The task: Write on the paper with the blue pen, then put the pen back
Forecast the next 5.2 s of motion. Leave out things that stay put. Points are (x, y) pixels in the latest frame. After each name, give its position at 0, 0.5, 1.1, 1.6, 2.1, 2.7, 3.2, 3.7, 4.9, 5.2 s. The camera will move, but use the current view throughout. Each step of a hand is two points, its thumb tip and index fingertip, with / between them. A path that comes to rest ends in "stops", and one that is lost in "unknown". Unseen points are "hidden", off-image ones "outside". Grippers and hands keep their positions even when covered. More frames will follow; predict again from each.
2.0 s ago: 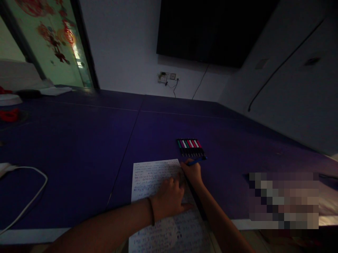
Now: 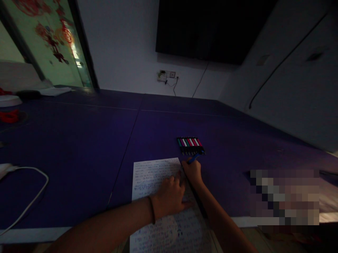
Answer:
blue pen: (192, 160) (192, 159) (199, 163) (195, 162) stops

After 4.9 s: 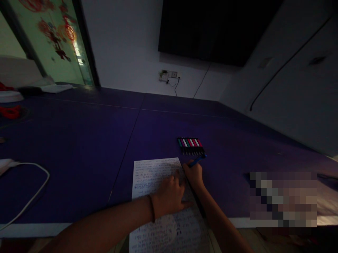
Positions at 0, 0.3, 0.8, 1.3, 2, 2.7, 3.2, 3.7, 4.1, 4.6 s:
blue pen: (194, 162) (195, 162) (204, 161) (181, 153) (171, 158) (166, 158) stops
left hand: (195, 207)/(184, 180) (194, 206)/(183, 180) (195, 207)/(185, 180) (191, 205)/(183, 181) (166, 151)/(168, 149) (165, 151)/(164, 144) (165, 151)/(164, 143) (165, 150)/(164, 142) (165, 150)/(164, 142) (167, 152)/(164, 144)
right hand: (185, 164)/(187, 169) (185, 163)/(188, 169) (186, 159)/(192, 168) (179, 147)/(176, 148) (169, 158)/(167, 153) (172, 151)/(162, 156) (167, 162)/(162, 156) (172, 151)/(165, 154) (172, 152)/(166, 154) (168, 161)/(163, 155)

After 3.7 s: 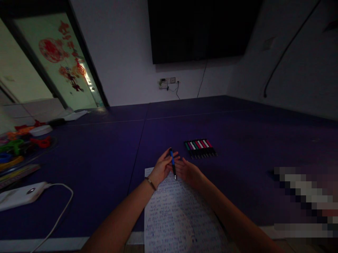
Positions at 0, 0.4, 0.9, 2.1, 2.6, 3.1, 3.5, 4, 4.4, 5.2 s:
blue pen: (173, 164) (173, 164) (175, 165) (177, 163) (178, 151) (184, 150) stops
left hand: (173, 157)/(171, 148) (172, 157)/(171, 148) (175, 159)/(171, 150) (173, 161)/(176, 151) (175, 151)/(178, 145) (181, 149)/(182, 143) (183, 150)/(185, 144) stops
right hand: (180, 157)/(173, 161) (180, 157)/(174, 161) (177, 168)/(171, 163) (178, 165)/(174, 163) (184, 160)/(181, 170) (173, 170)/(172, 179) stops

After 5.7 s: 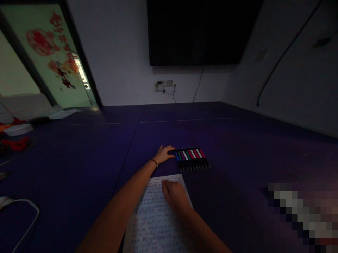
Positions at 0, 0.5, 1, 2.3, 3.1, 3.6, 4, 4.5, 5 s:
handwritten sheet of paper: (160, 219) (160, 219) (160, 219) (160, 219) (160, 219) (161, 223) (157, 220) (157, 213) (156, 206)
left hand: (175, 158)/(176, 150) (179, 161)/(180, 149) (178, 160)/(180, 161) (177, 167)/(179, 168) (174, 164)/(176, 165) outside/(149, 231) (137, 239)/(144, 218) (139, 230)/(145, 210) (139, 217)/(146, 200)
right hand: (163, 183)/(163, 191) (163, 183)/(163, 190) (168, 178)/(166, 187) (183, 177)/(181, 177) (185, 170)/(181, 170) (188, 248)/(176, 233) (175, 236)/(168, 221) (175, 225)/(168, 211) (173, 214)/(167, 203)

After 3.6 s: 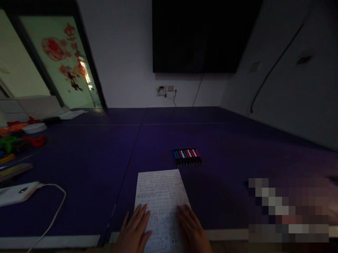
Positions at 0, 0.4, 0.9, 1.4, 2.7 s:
handwritten sheet of paper: (161, 209) (158, 207) (158, 201) (157, 196) (158, 196)
left hand: (146, 232)/(152, 213) (142, 219)/(148, 204) (144, 212)/(148, 197) (143, 203)/(149, 190) (131, 180)/(138, 179)
right hand: (183, 228)/(173, 216) (172, 218)/(167, 207) (173, 211)/(167, 200) (171, 202)/(167, 193) (174, 195)/(167, 190)

